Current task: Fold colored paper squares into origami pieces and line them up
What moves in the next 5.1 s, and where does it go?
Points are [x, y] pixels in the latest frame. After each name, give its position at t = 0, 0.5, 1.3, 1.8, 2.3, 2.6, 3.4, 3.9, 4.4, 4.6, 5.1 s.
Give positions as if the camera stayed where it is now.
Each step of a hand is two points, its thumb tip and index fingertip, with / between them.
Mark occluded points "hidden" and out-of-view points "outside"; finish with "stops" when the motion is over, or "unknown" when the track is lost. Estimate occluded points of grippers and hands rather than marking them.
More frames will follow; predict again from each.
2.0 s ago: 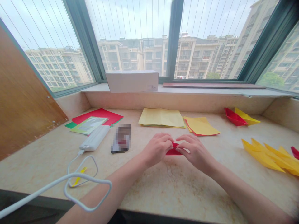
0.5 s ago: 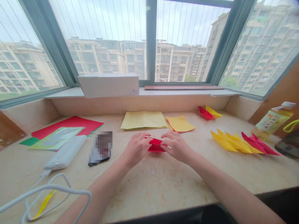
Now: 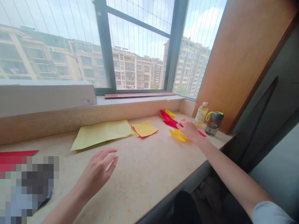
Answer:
red origami boat: [171, 123] [178, 124] [185, 124] stops
yellow paper square: [145, 129] [145, 129] [145, 129] [142, 128] [140, 131] [139, 130] [115, 151] [117, 155] [122, 159] stops
red paper square: [137, 134] [137, 134] [137, 134] [140, 134] [141, 140] [138, 135] [133, 143] [143, 129] [143, 133] stops
left hand: [117, 160]/[118, 160] [118, 158]/[117, 159] [118, 159]/[118, 162] [118, 161]/[119, 162] [117, 160]/[120, 162] [118, 160]/[122, 156] [108, 150]/[110, 146] [110, 151]/[112, 147] [115, 153]/[119, 152] [114, 152]/[117, 147] [109, 151]/[111, 149]

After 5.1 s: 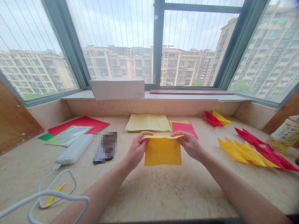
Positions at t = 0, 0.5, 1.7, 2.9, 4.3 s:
yellow paper square: [163, 149] [163, 151] [167, 154] [167, 160] [158, 146]
left hand: [153, 138]/[153, 136] [154, 141]/[154, 139] [157, 147]/[157, 140] [166, 152]/[169, 157] [160, 144]/[163, 143]
right hand: [174, 138]/[171, 138] [175, 145]/[169, 142] [172, 138]/[171, 141] [175, 133]/[169, 133] [164, 153]/[157, 142]

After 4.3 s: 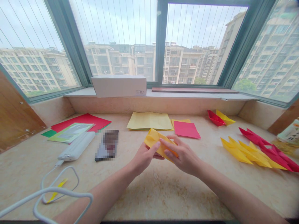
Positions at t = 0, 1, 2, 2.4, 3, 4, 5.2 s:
yellow paper square: [160, 144] [167, 141] [167, 140] [168, 139] [166, 160] [167, 162] [173, 154]
left hand: [162, 142]/[165, 142] [156, 135]/[155, 141] [161, 140]/[160, 139] [162, 142]/[162, 139] [172, 159]/[170, 163] [168, 147]/[171, 159] [171, 153]/[172, 154]
right hand: [166, 152]/[159, 140] [174, 136]/[174, 127] [175, 136]/[174, 134] [177, 135]/[174, 133] [169, 147]/[167, 142] [169, 149]/[163, 147] [170, 145]/[168, 134]

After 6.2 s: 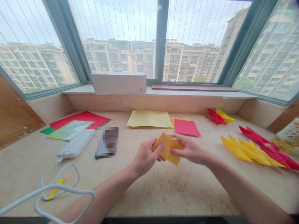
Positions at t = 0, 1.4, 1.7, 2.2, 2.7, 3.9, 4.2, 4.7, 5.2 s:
left hand: [167, 144]/[166, 147] [165, 140]/[169, 142] [164, 139]/[166, 142] [164, 142]/[168, 144] [163, 139]/[165, 150] [163, 142]/[164, 140] [162, 143]/[165, 142] [161, 141]/[164, 146] [168, 147]/[166, 147]
right hand: [170, 151]/[165, 138] [168, 145]/[162, 138] [171, 143]/[165, 138] [173, 143]/[168, 133] [171, 148]/[164, 141] [173, 139]/[169, 129] [172, 141]/[169, 129] [173, 140]/[169, 128] [170, 143]/[168, 135]

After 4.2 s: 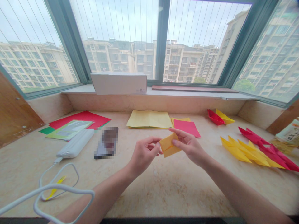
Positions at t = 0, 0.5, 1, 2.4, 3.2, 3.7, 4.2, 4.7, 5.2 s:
yellow paper square: [170, 145] [170, 144] [167, 147] [167, 153] [168, 143] [163, 143] [160, 140] [162, 146] [162, 150]
left hand: [162, 144]/[165, 142] [161, 141]/[164, 146] [168, 147]/[166, 147] [166, 147]/[161, 156] [163, 144]/[166, 143] [167, 144]/[165, 150] [160, 136]/[159, 138] [165, 144]/[165, 148] [165, 146]/[168, 151]
right hand: [172, 142]/[169, 130] [173, 140]/[169, 129] [170, 143]/[168, 135] [168, 145]/[167, 150] [176, 140]/[170, 141] [169, 142]/[165, 142] [164, 154]/[161, 140] [170, 143]/[165, 138] [170, 146]/[163, 144]

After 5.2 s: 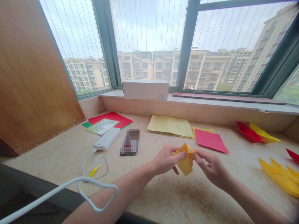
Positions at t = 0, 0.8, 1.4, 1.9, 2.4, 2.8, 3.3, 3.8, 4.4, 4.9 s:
yellow paper square: [185, 158] [186, 156] [183, 158] [180, 153] [182, 153] [184, 156] [183, 157] [184, 155] [189, 164] [187, 164]
left hand: [189, 154]/[191, 160] [178, 164]/[185, 153] [191, 162]/[189, 160] [186, 153]/[184, 152] [186, 154]/[186, 152] [192, 153]/[189, 155] [190, 156]/[186, 160] [190, 150]/[188, 155] [195, 160]/[195, 155] [192, 153]/[193, 155]
right hand: [193, 155]/[185, 151] [198, 148]/[193, 140] [195, 150]/[193, 144] [196, 156]/[195, 156] [196, 155]/[192, 155] [201, 156]/[196, 155] [200, 158]/[194, 157] [195, 148]/[194, 138] [194, 154]/[187, 149] [193, 159]/[183, 148]

